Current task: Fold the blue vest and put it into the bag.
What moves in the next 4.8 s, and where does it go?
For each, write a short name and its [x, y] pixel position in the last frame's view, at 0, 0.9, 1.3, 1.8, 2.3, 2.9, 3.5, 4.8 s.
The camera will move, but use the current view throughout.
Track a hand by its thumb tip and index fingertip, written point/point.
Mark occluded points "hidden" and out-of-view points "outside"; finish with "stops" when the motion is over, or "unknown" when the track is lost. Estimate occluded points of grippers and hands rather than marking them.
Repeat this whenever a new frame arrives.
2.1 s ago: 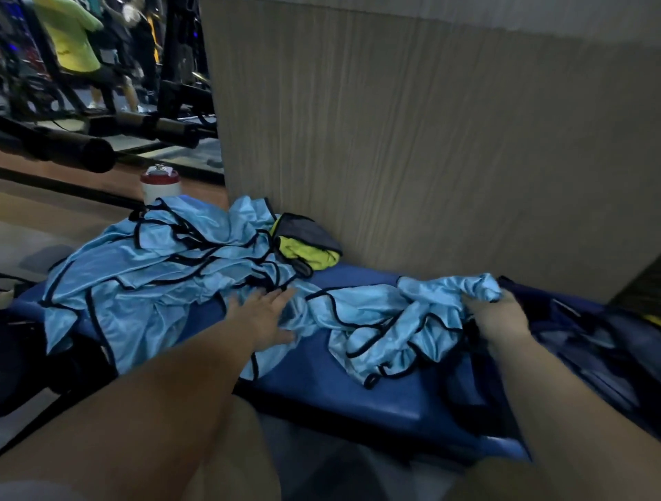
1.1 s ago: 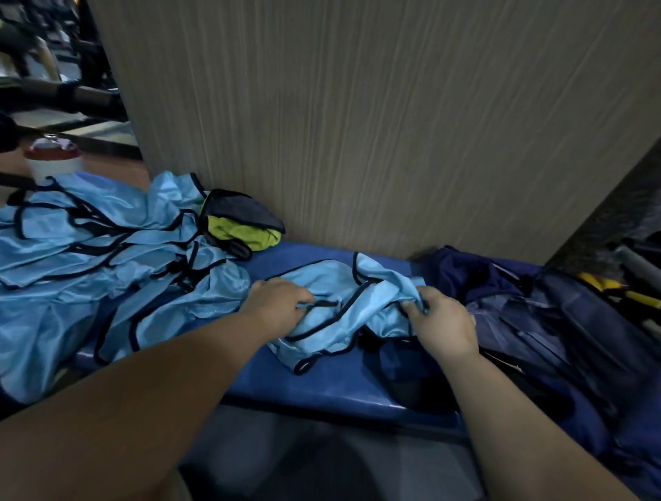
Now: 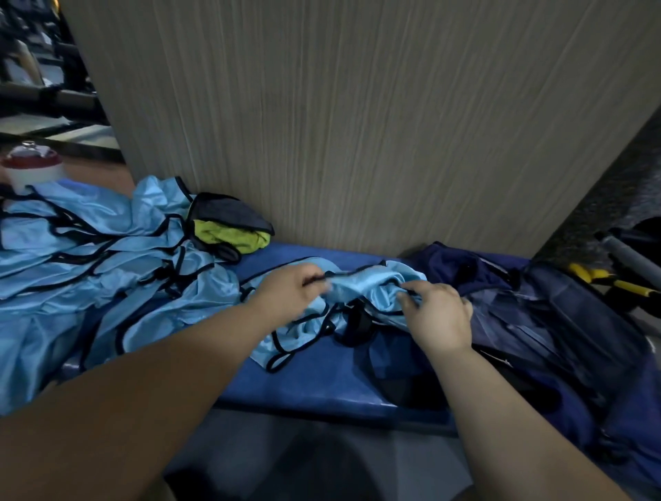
light blue vest with black trim: [341, 300] [324, 299] [328, 296] [340, 300] [356, 302] [334, 306] [337, 302] [347, 313]
left hand: [330, 280]/[324, 287] [296, 256]/[287, 229] [324, 335]/[321, 282] [282, 305]/[295, 272] [345, 308]/[346, 279] [343, 272]/[350, 277] [328, 264]/[330, 251] [315, 293]/[312, 292]
right hand: [401, 288]/[404, 279] [402, 288]/[406, 264] [368, 309]/[371, 285] [443, 263]/[435, 262] [433, 253]/[426, 260] [359, 287]/[364, 284] [399, 284]/[385, 274] [383, 371]/[381, 318]

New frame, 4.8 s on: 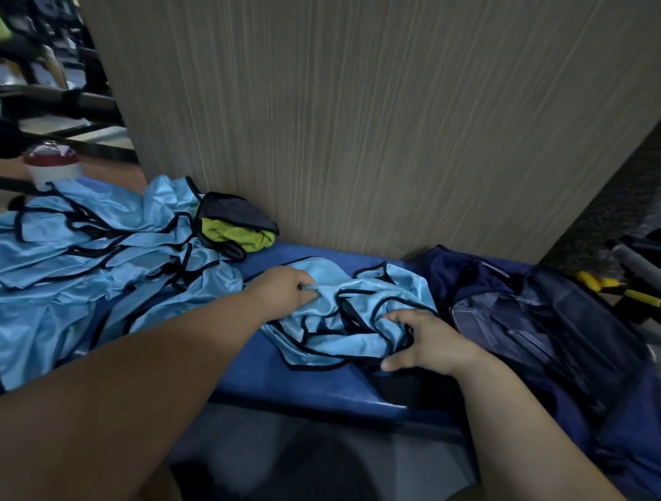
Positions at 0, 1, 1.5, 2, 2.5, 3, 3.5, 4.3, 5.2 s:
light blue vest with black trim: [346, 312] [338, 313] [343, 296] [338, 286] [313, 263] [306, 280] [262, 386] [293, 380] [273, 395]
left hand: [316, 292]/[313, 291] [312, 228]/[304, 233] [324, 180]/[321, 188] outside/[299, 27] unknown
right hand: [379, 370]/[380, 318] [401, 284]/[420, 305] [426, 221]/[428, 252] [515, 92]/[495, 122] outside unknown

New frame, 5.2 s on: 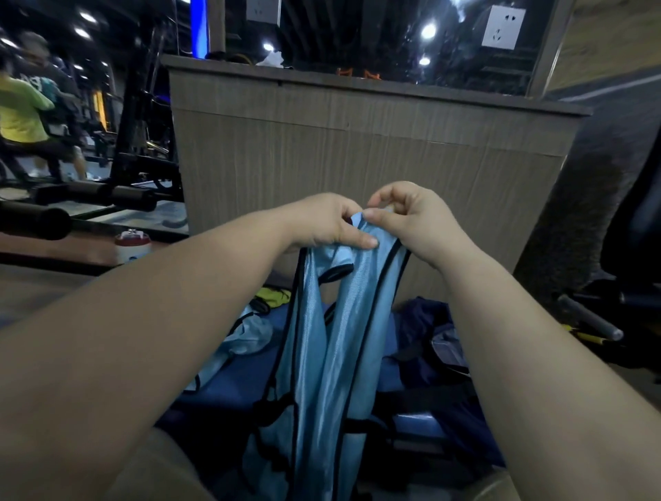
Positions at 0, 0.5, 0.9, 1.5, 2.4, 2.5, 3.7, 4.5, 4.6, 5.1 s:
light blue vest with black trim: [330, 356] [326, 348] [328, 355] [343, 373] [344, 377] [344, 378] [336, 381] [290, 379] [281, 375] [284, 370]
left hand: [381, 245]/[365, 242] [354, 196]/[350, 199] [354, 219]/[345, 216] [246, 272]/[248, 259] [316, 315]/[321, 283] [312, 316]/[318, 292] [315, 382]/[315, 356] [277, 318]/[288, 334] [270, 314]/[276, 331] [262, 359]/[252, 337]
right hand: [361, 213]/[368, 208] [366, 260]/[364, 254] [384, 224]/[382, 222] [455, 261]/[451, 267] [402, 306]/[406, 288] [405, 302]/[411, 286] [398, 371]/[411, 376] [281, 328]/[285, 327] [273, 321]/[272, 327] [303, 337]/[310, 336]

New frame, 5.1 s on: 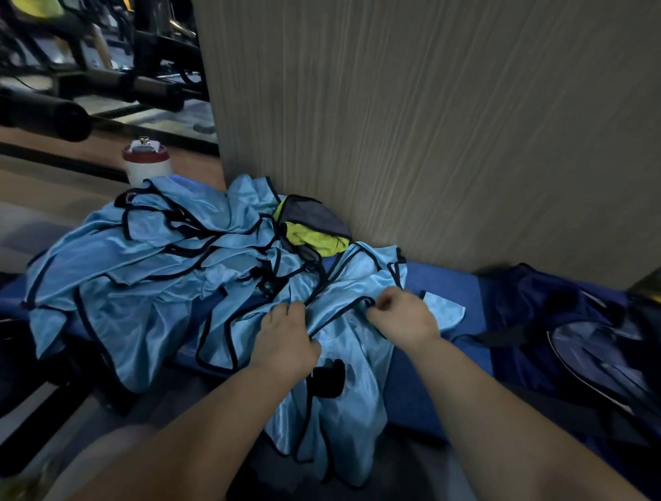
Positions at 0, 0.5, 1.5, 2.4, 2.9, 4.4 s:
light blue vest with black trim: [343, 351] [356, 348] [391, 353] [422, 346] [404, 349] [399, 337]
left hand: [316, 335]/[302, 303] [359, 327]/[356, 284] [375, 319]/[384, 284] [382, 329]/[355, 311] [337, 339]/[336, 334] [299, 250]/[308, 239]
right hand: [370, 311]/[378, 310] [412, 273]/[407, 274] [513, 298]/[523, 305] [449, 373]/[484, 361] [551, 340]/[545, 343] [547, 317]/[537, 313]

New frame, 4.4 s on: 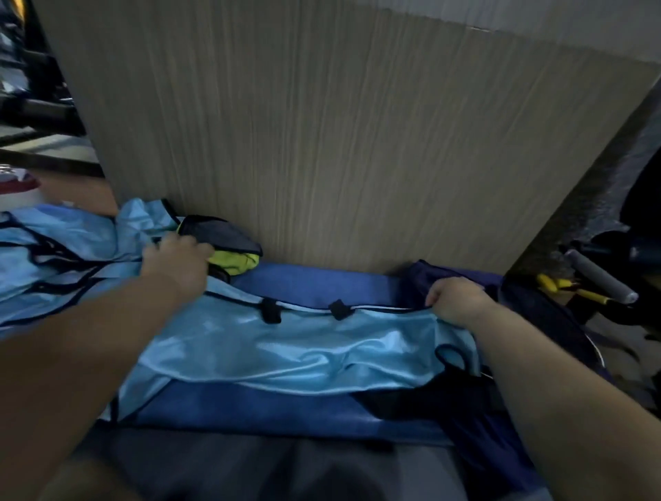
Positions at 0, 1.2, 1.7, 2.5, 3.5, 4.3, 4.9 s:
light blue vest with black trim: [305, 346] [295, 349] [368, 369] [320, 351] [357, 375] [365, 370] [375, 376]
left hand: [196, 272]/[207, 259] [435, 380]/[451, 339] [433, 259]/[431, 270] [496, 350]/[487, 324] [382, 378]/[374, 349] [395, 319]/[378, 302] [385, 318]/[393, 309]
right hand: [432, 306]/[427, 303] [456, 331]/[455, 340] [503, 301]/[508, 323] [513, 335]/[508, 328] [542, 311]/[541, 306] [548, 310]/[540, 304] [530, 306]/[528, 294]

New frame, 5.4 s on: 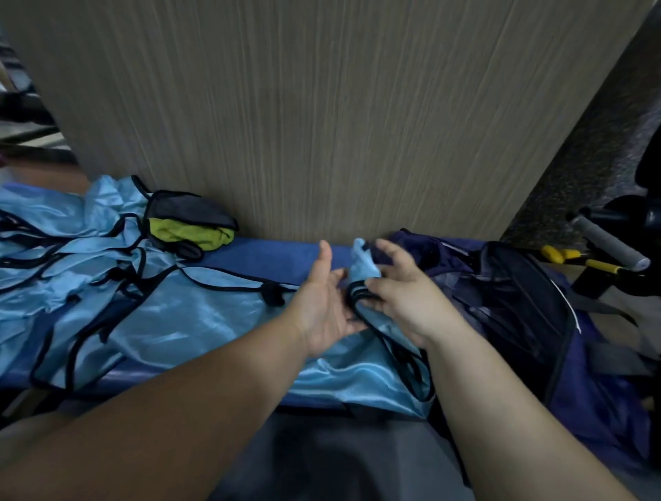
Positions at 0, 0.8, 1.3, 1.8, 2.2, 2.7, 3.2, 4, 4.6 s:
light blue vest with black trim: [263, 325] [283, 355] [291, 347] [282, 346] [277, 350] [259, 336] [305, 320] [245, 334] [251, 337]
left hand: [329, 245]/[375, 272] [310, 300]/[298, 266] [312, 318]/[301, 298] [303, 296]/[298, 299] [289, 299]/[291, 270] [333, 342]/[322, 301] [349, 327]/[340, 293] [224, 306]/[235, 285] [242, 293]/[247, 286]
right hand: [366, 285]/[371, 243] [386, 329]/[393, 310] [401, 308]/[396, 288] [400, 283]/[409, 284] [392, 315]/[403, 310] [365, 345]/[397, 344] [404, 282]/[397, 269] [233, 264]/[242, 248] [268, 298]/[258, 283]

